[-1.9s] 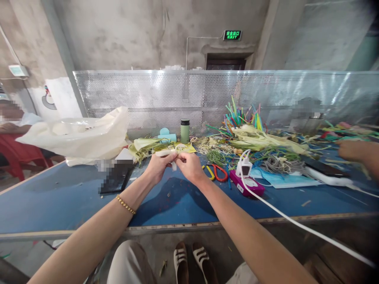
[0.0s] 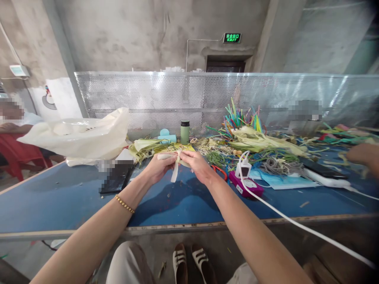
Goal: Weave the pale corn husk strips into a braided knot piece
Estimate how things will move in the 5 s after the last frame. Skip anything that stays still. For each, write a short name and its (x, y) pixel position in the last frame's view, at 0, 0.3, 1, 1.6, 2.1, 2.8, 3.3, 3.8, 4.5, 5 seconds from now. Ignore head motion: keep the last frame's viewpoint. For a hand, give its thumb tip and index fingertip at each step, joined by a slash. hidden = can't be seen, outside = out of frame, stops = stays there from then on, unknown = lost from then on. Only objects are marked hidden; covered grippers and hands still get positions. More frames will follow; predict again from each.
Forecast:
left hand: (179, 157)/(179, 157) (180, 157)/(179, 158) (183, 161)/(182, 164) (182, 161)/(179, 166) (180, 158)/(179, 160) (181, 162)/(183, 160) (186, 161)/(184, 168) (179, 155)/(176, 160) (176, 154)/(172, 159) (179, 156)/(178, 156)
right hand: (178, 152)/(176, 159) (178, 152)/(180, 156) (181, 151)/(184, 156) (184, 151)/(184, 155) (184, 150)/(184, 153) (186, 148)/(186, 151) (186, 148)/(186, 151) (184, 149)/(185, 157) (180, 159)/(181, 164) (178, 156)/(180, 160)

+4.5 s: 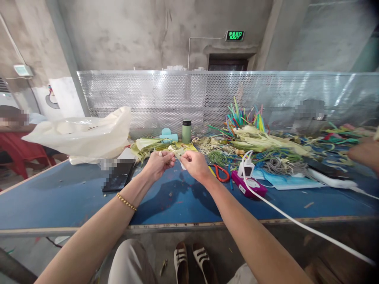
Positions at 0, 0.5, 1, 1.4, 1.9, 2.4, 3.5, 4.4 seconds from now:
pale corn husk strip knot: (176, 155) (178, 154) (178, 155) (178, 155) (178, 155) (179, 155) (180, 158) (181, 162)
left hand: (178, 153)/(174, 158) (181, 155)/(180, 155) (182, 156)/(179, 159) (181, 156)/(177, 162) (181, 157)/(176, 161) (181, 156)/(180, 160) (185, 159)/(177, 166) (186, 166)/(182, 168)

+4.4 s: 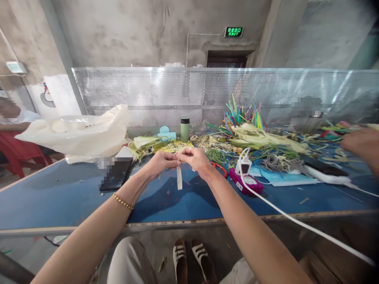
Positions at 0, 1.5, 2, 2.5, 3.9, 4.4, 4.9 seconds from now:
left hand: (185, 163)/(180, 166) (185, 161)/(180, 166) (185, 165)/(181, 168) (179, 155)/(176, 157) (179, 159)/(177, 156) (175, 154)/(176, 154) (181, 157)/(177, 159)

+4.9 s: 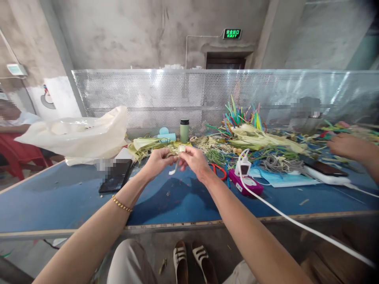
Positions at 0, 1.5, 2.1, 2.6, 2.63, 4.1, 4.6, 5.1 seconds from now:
pale corn husk strip knot: (179, 155) (177, 158) (179, 159) (176, 160) (176, 160) (175, 157) (173, 156) (171, 157)
left hand: (179, 158)/(175, 160) (176, 150)/(179, 160) (182, 161)/(179, 166) (178, 160)/(177, 161) (178, 159)/(177, 160) (177, 155)/(173, 160) (175, 152)/(172, 158) (173, 152)/(172, 157)
right hand: (178, 155)/(180, 157) (178, 151)/(183, 155) (177, 153)/(180, 156) (179, 155)/(181, 159) (180, 155)/(182, 159) (176, 157)/(178, 163) (176, 157)/(176, 162) (173, 159)/(173, 164)

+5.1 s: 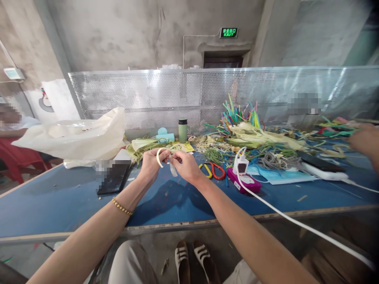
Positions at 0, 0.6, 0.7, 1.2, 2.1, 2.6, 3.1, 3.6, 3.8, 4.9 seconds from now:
pale corn husk strip knot: (169, 157) (171, 156) (172, 155) (179, 162) (177, 158) (176, 159) (177, 158) (174, 164) (178, 164) (179, 163)
left hand: (171, 152)/(170, 157) (174, 153)/(170, 159) (174, 154)/(171, 158) (182, 167)/(180, 169) (178, 158)/(177, 164) (180, 160)/(178, 166) (180, 160)/(177, 165) (179, 171)/(177, 171) (183, 173)/(182, 172) (181, 167)/(179, 165)
right hand: (171, 159)/(172, 164) (172, 158)/(176, 166) (176, 152)/(179, 161) (180, 149)/(181, 155) (177, 151)/(180, 156) (176, 153)/(180, 158) (177, 152)/(179, 157) (173, 157)/(173, 158) (177, 154)/(180, 159) (178, 153)/(179, 150)

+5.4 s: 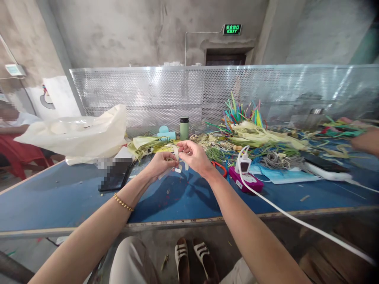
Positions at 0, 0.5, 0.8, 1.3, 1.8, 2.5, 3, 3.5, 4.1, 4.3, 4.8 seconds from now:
pale corn husk strip knot: (178, 159) (178, 158) (179, 158) (178, 159) (177, 157) (172, 157) (174, 156) (169, 153) (167, 155) (170, 152) (180, 151)
left hand: (181, 164)/(178, 164) (179, 162)/(179, 159) (181, 161)/(181, 160) (180, 164)/(181, 163) (179, 157)/(178, 157) (175, 156)/(174, 154) (175, 153)/(175, 153) (173, 151)/(168, 153) (173, 154)/(167, 154) (174, 155)/(169, 153) (179, 155)/(175, 156)
right hand: (179, 153)/(177, 147) (180, 147)/(176, 148) (182, 146)/(178, 146) (179, 150)/(178, 151) (178, 151)/(176, 152) (177, 153)/(170, 151) (182, 153)/(170, 151) (191, 145)/(182, 142) (169, 159)/(168, 163) (174, 153)/(174, 157) (179, 153)/(180, 155)

